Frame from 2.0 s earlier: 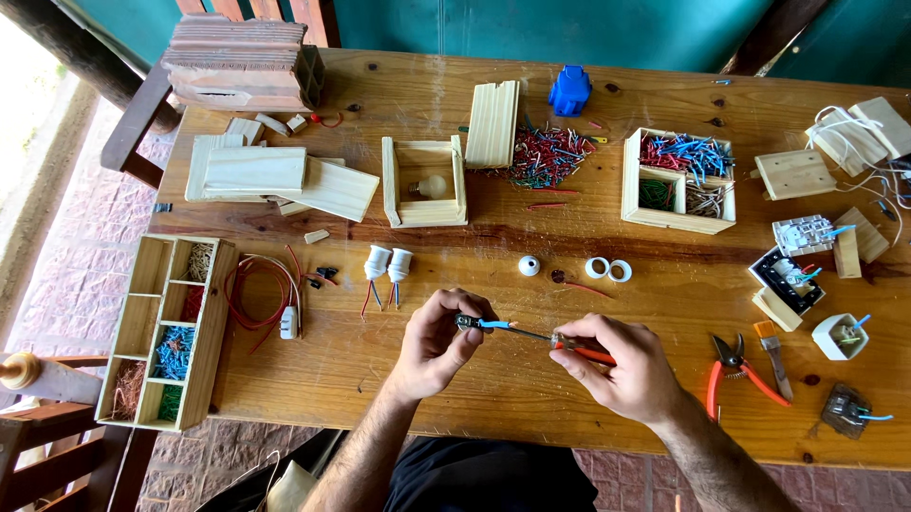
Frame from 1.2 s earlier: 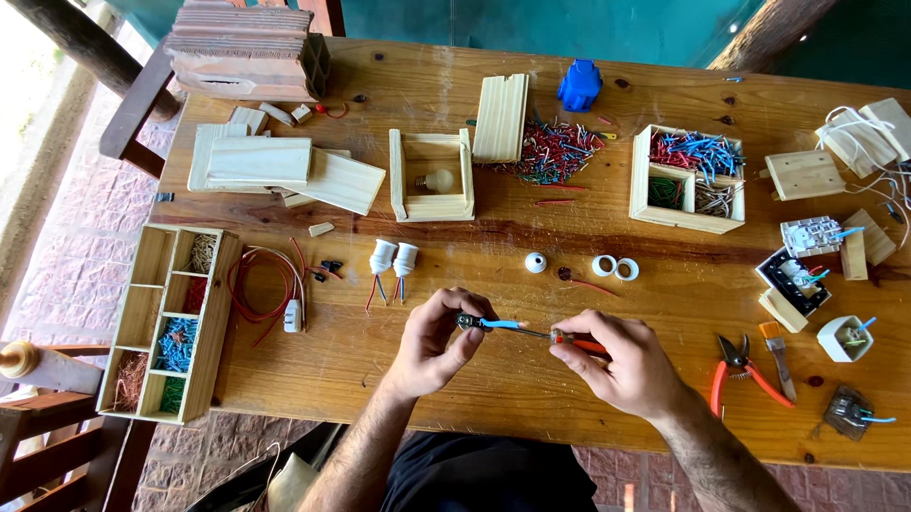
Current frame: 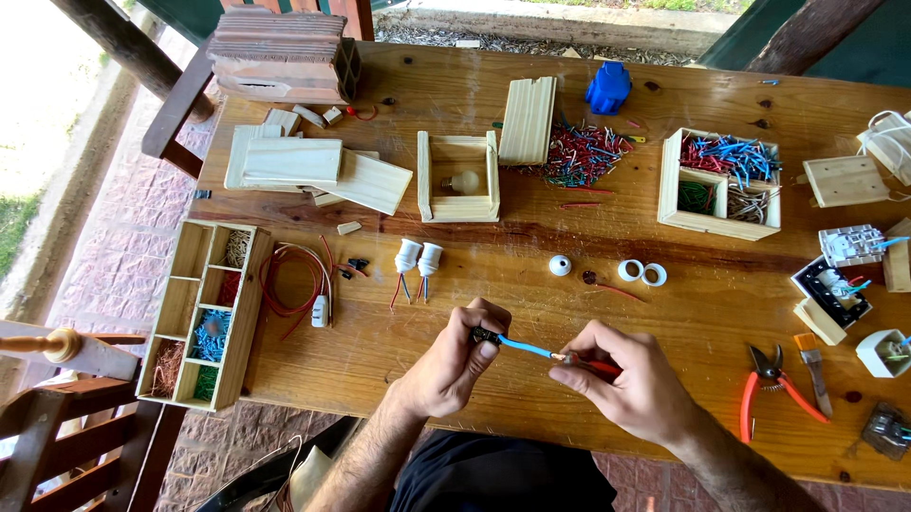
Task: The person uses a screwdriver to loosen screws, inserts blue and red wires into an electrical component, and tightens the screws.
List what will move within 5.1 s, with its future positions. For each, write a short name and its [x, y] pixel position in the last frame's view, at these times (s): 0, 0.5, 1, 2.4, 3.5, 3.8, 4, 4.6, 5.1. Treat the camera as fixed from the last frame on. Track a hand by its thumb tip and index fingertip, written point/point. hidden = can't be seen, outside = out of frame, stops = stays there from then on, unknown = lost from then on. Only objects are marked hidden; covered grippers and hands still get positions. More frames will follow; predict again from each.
red-handled screwdriver: [572, 360] [570, 366] [576, 356] hidden [548, 368] [551, 364] [575, 364] [585, 366] [569, 360]
small black lamp socket insert: [484, 336] [485, 341] [483, 334] [461, 345] [493, 325] [494, 311] [511, 330] [518, 334] [505, 322]
short blue wire: [530, 348] [532, 357] [531, 348] [499, 362] [530, 346] [523, 327] [541, 362] [557, 368] [543, 358]
left hand: [489, 347]/[495, 337] [491, 350]/[497, 340] [491, 346]/[496, 338] [461, 344]/[470, 340] [479, 330]/[503, 318] [483, 331]/[500, 308] [507, 347]/[516, 326] [527, 343]/[525, 329] [511, 328]/[516, 319]
right hand: [553, 375]/[570, 366] [559, 375]/[561, 371] [555, 366]/[568, 371] [524, 390]/[530, 375] [543, 378]/[553, 381] [549, 351]/[545, 351] [570, 376]/[572, 353] [581, 372]/[588, 371] [569, 342]/[567, 356]

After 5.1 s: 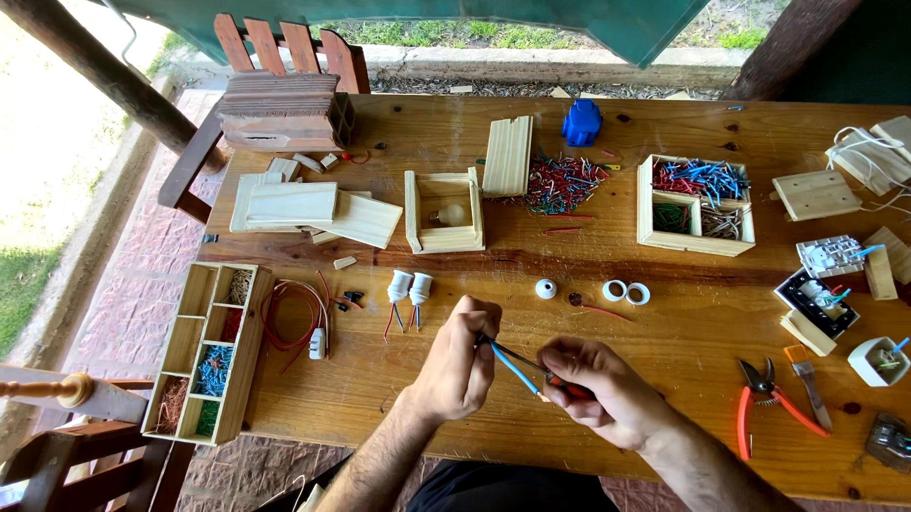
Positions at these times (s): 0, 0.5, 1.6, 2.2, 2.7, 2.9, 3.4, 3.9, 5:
red-handled screwdriver: [551, 377] [575, 349] [570, 369] [568, 369] [568, 372] [572, 369] [568, 371] [594, 354] [593, 339]
small black lamp socket insert: [480, 338] [496, 340] [497, 362] [495, 365] [497, 370] [493, 367] [495, 363] [479, 362] [526, 348]
short blue wire: [517, 371] [530, 331] [478, 377] [477, 395] [482, 394] [481, 390] [486, 380] [465, 364] [512, 353]
left hand: [485, 343]/[491, 335] [521, 359]/[496, 326] [518, 383]/[507, 354] [517, 382]/[501, 356] [518, 388]/[503, 366] [517, 384]/[502, 365] [518, 380]/[503, 361] [496, 364]/[486, 356] [530, 356]/[531, 350]
right hand: [549, 359]/[549, 373] [551, 365]/[553, 345] [560, 378]/[559, 364] [565, 380]/[568, 369] [561, 389]/[578, 380] [558, 383]/[572, 377] [551, 388]/[571, 376] [584, 358]/[592, 356] [595, 316]/[597, 310]

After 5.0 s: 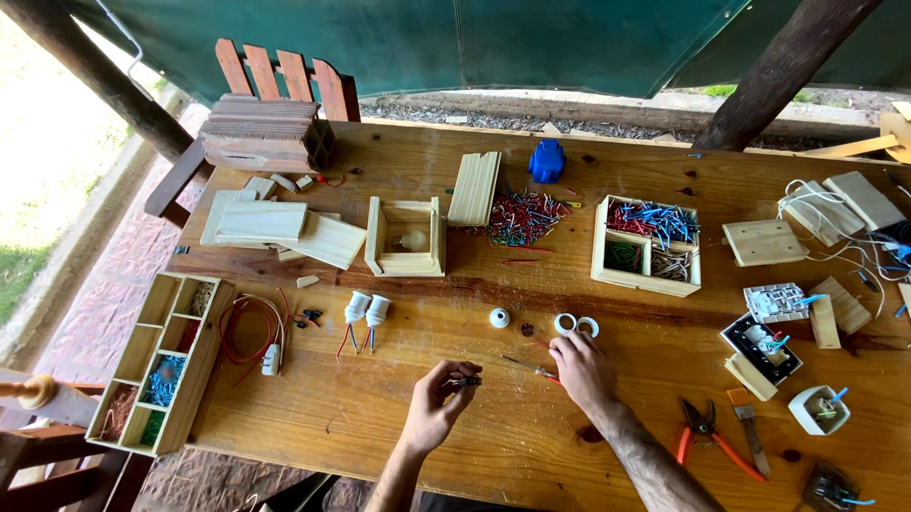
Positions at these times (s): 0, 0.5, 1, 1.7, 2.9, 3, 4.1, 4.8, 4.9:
small black lamp socket insert: [468, 380] [488, 369] [505, 372] [471, 386] [478, 403] [479, 403] [488, 403] [469, 382] [469, 381]
short blue wire: [454, 384] [472, 384] [504, 388] [488, 374] [490, 451] [493, 452] [515, 445] [490, 371] [489, 367]
short red wire: hidden [546, 349] [564, 368] [527, 360] [536, 434] [538, 434] [540, 426] [517, 361] [510, 355]
left hand: [472, 388]/[473, 382] [492, 379]/[486, 369] [513, 386]/[503, 368] [493, 383]/[493, 383] [482, 427]/[475, 403] [482, 428]/[476, 402] [498, 428]/[485, 404] [490, 399]/[473, 377] [489, 396]/[472, 374]
right hand: [548, 351]/[550, 345] [533, 395]/[533, 351] [568, 370]/[553, 370] [527, 361]/[518, 360] [503, 425]/[507, 414] [504, 426]/[509, 415] [507, 424]/[508, 409] [485, 379]/[484, 372] [485, 375]/[482, 371]

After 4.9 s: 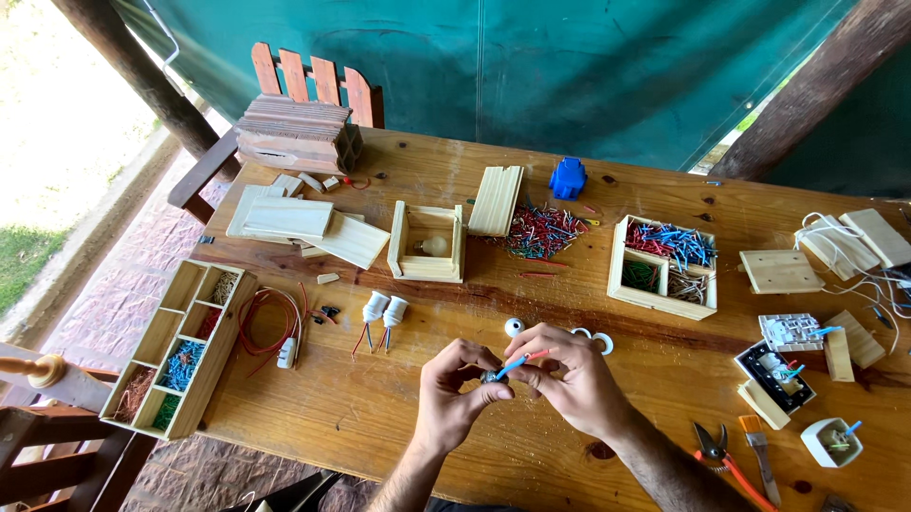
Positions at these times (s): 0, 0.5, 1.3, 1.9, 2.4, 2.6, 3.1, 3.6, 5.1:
red-handled screwdriver: [550, 382] [550, 382] [550, 382] [552, 390] [591, 422] [608, 419] [583, 417] [584, 420] [557, 424]
small black lamp socket insert: [492, 378] [493, 389] [498, 388] [500, 403] [514, 396] [518, 391] [518, 397] [517, 398] [508, 397]
short blue wire: [512, 366] [509, 373] [487, 386] [487, 414] [494, 420] [497, 412] [497, 424] [502, 421] [493, 413]
short red wire: [534, 356] [528, 373] [519, 391] [511, 432] [522, 434] [525, 428] [525, 436] [526, 435] [513, 431]
left hand: [512, 394]/[495, 372] [509, 405]/[490, 381] [519, 404]/[506, 384] [507, 431]/[500, 400] [518, 408]/[514, 396] [522, 405]/[518, 392] [525, 411]/[521, 402] [523, 408]/[523, 402] [513, 402]/[522, 400]
right hand: [509, 373]/[507, 368] [509, 390]/[504, 376] [540, 394]/[535, 371] [570, 402]/[561, 396] [594, 437]/[595, 415] [605, 435]/[611, 414] [585, 440]/[586, 416] [579, 439]/[587, 420] [559, 424]/[563, 450]

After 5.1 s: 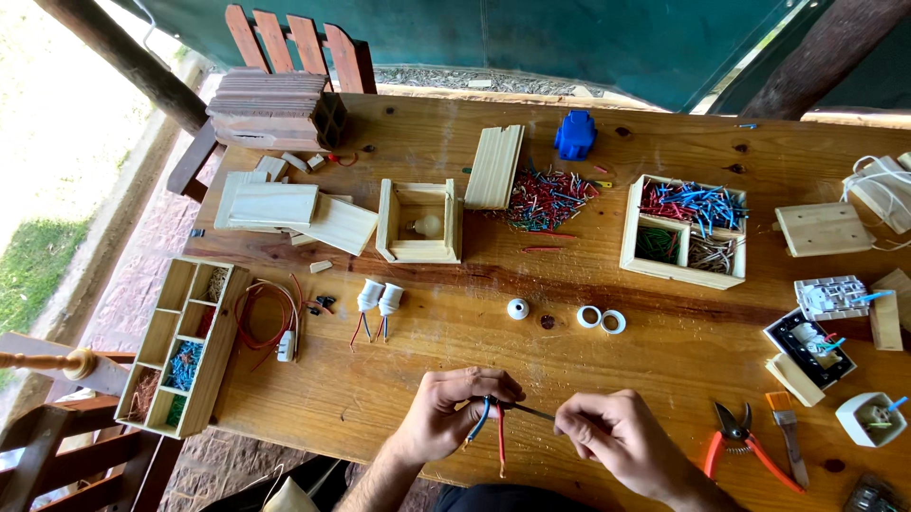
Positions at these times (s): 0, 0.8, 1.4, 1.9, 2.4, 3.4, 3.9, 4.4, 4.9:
red-handled screwdriver: [555, 420] [558, 419] [546, 422] [544, 420] [545, 416] [531, 434] [540, 430] [536, 419] [541, 426]
small black lamp socket insert: [495, 401] [495, 407] [487, 402] [478, 391] [474, 402] [477, 412] [472, 407] [480, 388] [478, 405]
short blue wire: [480, 420] [481, 427] [470, 419] [463, 402] [471, 397] [473, 408] [467, 398] [479, 379] [474, 390]
short red wire: [501, 438] [499, 443] [490, 438] [480, 406] [496, 413] [496, 423] [492, 417] [505, 400] [499, 406]
left hand: [501, 407]/[512, 402] [493, 406]/[507, 401] [487, 406]/[502, 401] [486, 395]/[498, 385] [494, 427]/[493, 402] [479, 421]/[488, 409] [474, 417]/[478, 405] [484, 403]/[484, 393] [483, 412]/[479, 404]
right hand: [556, 420]/[563, 444] [548, 428]/[545, 408] [543, 431]/[527, 415] [529, 439]/[524, 408] [543, 437]/[537, 412] [535, 456]/[526, 438] [540, 430]/[532, 425] [548, 441]/[548, 425] [543, 421]/[550, 431]

